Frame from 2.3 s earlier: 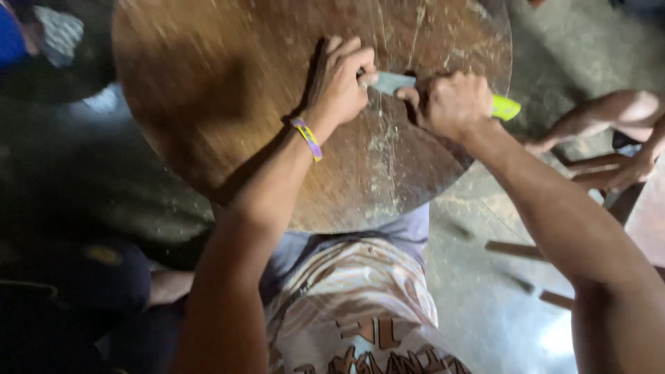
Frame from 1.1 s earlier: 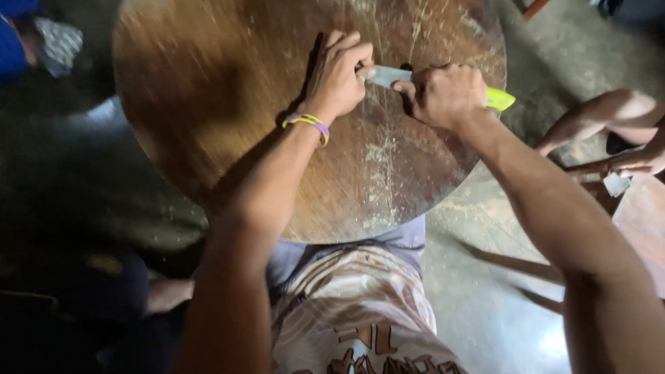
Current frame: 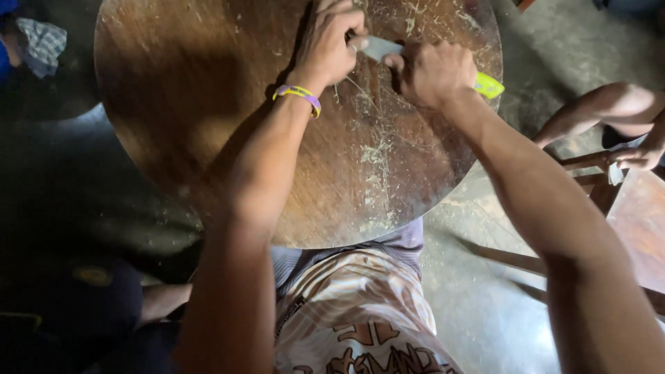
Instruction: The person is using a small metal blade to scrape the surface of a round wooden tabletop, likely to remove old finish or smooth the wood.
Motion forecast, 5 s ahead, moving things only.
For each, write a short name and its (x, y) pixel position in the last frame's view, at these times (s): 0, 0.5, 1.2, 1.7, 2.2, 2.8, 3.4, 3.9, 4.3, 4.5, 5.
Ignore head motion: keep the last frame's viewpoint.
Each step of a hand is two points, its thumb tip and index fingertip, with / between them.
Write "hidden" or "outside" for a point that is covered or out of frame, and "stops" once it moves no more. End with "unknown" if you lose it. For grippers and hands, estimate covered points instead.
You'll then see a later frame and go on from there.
knife with yellow-green handle: (399, 54) (400, 66) (407, 123) (411, 168) (412, 159) (406, 166) (413, 179) (414, 199) (411, 207) (409, 223) (410, 216)
left hand: (361, 40)/(357, 39) (355, 50)/(355, 53) (357, 108)/(356, 120) (364, 162)/(356, 170) (372, 145)/(358, 152) (353, 148)/(354, 155) (363, 160)/(362, 166) (378, 178)/(364, 183) (379, 182)/(367, 191) (370, 199)/(362, 207) (370, 194)/(367, 201)
right hand: (386, 56)/(428, 77) (388, 67)/(428, 91) (394, 126)/(425, 128) (398, 171)/(433, 174) (399, 165)/(424, 166) (398, 171)/(417, 160) (404, 186)/(420, 168) (405, 204)/(431, 211) (405, 211)/(427, 215) (405, 230)/(425, 237) (399, 221)/(420, 230)

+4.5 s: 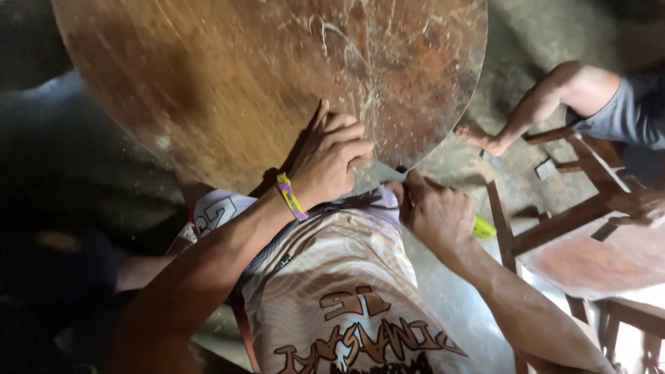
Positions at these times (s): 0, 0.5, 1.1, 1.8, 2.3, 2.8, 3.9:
knife with yellow-green handle: (399, 179) (400, 172) (513, 173) (514, 185) (555, 193) (581, 189) (521, 183)
left hand: (361, 157)/(354, 164) (360, 151)/(359, 157) (406, 205)/(364, 140) (393, 140)/(337, 70) (375, 110)/(356, 47) (488, 219)/(525, 183) outside
right hand: (395, 186)/(414, 193) (389, 178)/(409, 187) (511, 185)/(501, 209) (513, 193)/(502, 221) (547, 195)/(544, 204) (570, 200)/(582, 202) (516, 189)/(510, 192)

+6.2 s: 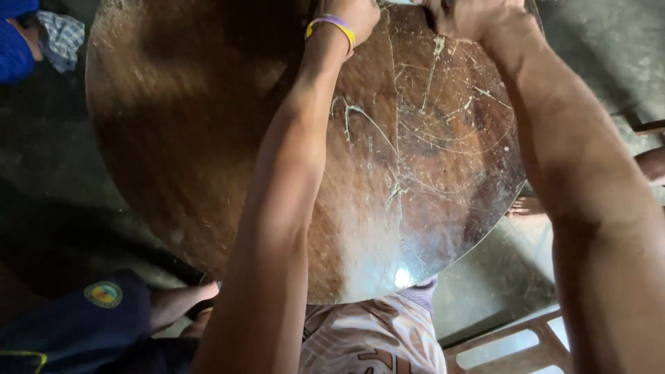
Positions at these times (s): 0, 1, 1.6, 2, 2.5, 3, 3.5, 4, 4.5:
knife with yellow-green handle: (412, 2) (439, 40) (447, 84) (449, 120) (449, 172) (449, 227) (440, 281) (463, 64) outside
left hand: (365, 12)/(373, 8) (375, 43)/(381, 38) (376, 83)/(385, 83) (371, 122)/(384, 124) (392, 167)/(389, 174) (389, 223)/(385, 232) (381, 287)/(387, 291) (377, 55)/(385, 66) outside
right hand: (423, 3)/(435, 7) (421, 45)/(460, 48) (430, 89)/(468, 91) (433, 123)/(465, 113) (436, 173)/(474, 174) (435, 226)/(469, 221) (436, 286)/(465, 280) (478, 64)/(504, 75) outside

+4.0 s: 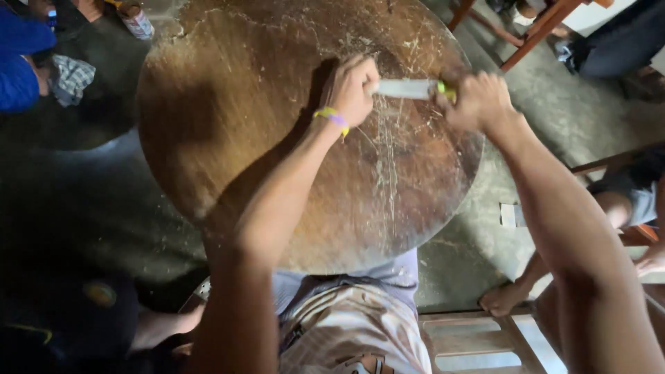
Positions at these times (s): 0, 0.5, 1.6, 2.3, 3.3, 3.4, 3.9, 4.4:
knife with yellow-green handle: (422, 89) (410, 48) (414, 89) (421, 122) (429, 199) (429, 208) (429, 249) (412, 272)
left hand: (360, 83)/(367, 88) (372, 50)/(363, 47) (368, 87)/(364, 86) (371, 119)/(366, 118) (390, 198)/(372, 198) (390, 206)/(372, 206) (391, 250)/(368, 254) (380, 257)/(368, 268)
right hand: (432, 90)/(451, 99) (401, 48)/(425, 48) (407, 91)/(442, 99) (413, 123)/(437, 121) (423, 204)/(447, 191) (423, 210)/(445, 195) (425, 255)/(451, 242) (420, 288)/(419, 275)

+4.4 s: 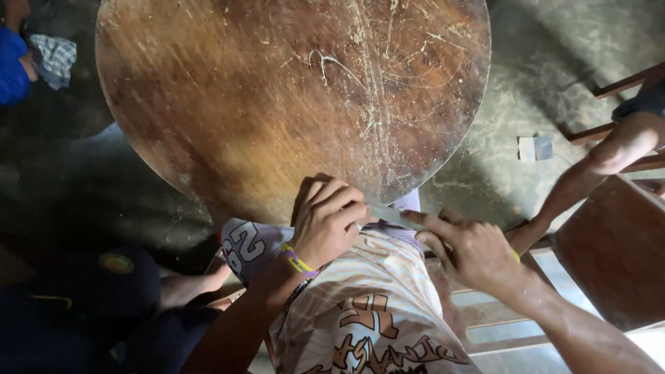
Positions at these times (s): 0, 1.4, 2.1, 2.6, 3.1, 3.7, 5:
knife with yellow-green handle: (407, 220) (409, 146) (408, 142) (408, 130) (385, 31) outside outside
left hand: (371, 208)/(360, 220) (378, 139)/(359, 145) (381, 137)/(360, 140) (373, 125)/(359, 128) (343, 25)/(340, 24) outside outside
right hand: (418, 235)/(417, 222) (415, 158)/(418, 147) (414, 153)/(414, 140) (409, 142)/(413, 133) (390, 20)/(398, 15) outside outside

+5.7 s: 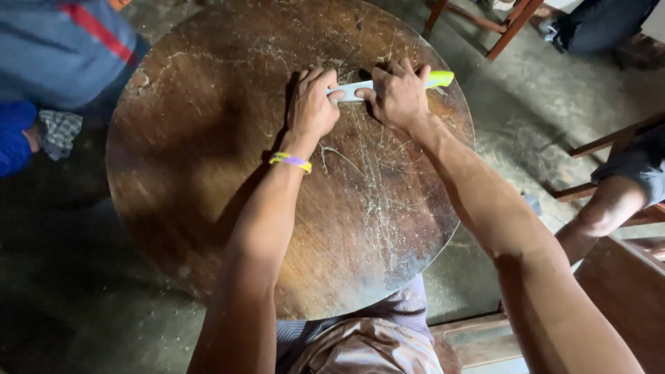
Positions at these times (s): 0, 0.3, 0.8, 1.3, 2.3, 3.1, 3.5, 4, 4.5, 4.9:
knife with yellow-green handle: (368, 89) (370, 100) (369, 89) (382, 124) (374, 106) (381, 122) (383, 140) (382, 139) (386, 154) (388, 173)
left hand: (335, 91)/(331, 91) (340, 102)/(332, 102) (342, 89)/(331, 89) (352, 128)/(342, 129) (347, 107)/(336, 104) (355, 129)/(342, 127) (356, 142)/(342, 142) (343, 145)/(343, 146) (355, 156)/(345, 156) (358, 174)/(347, 176)
right hand: (358, 88)/(375, 77) (362, 101)/(378, 92) (358, 90)/(378, 85) (371, 126)/(392, 121) (365, 107)/(382, 101) (368, 127)/(392, 120) (371, 142)/(394, 137) (374, 142)/(392, 135) (375, 154)/(395, 147) (373, 175)/(400, 168)

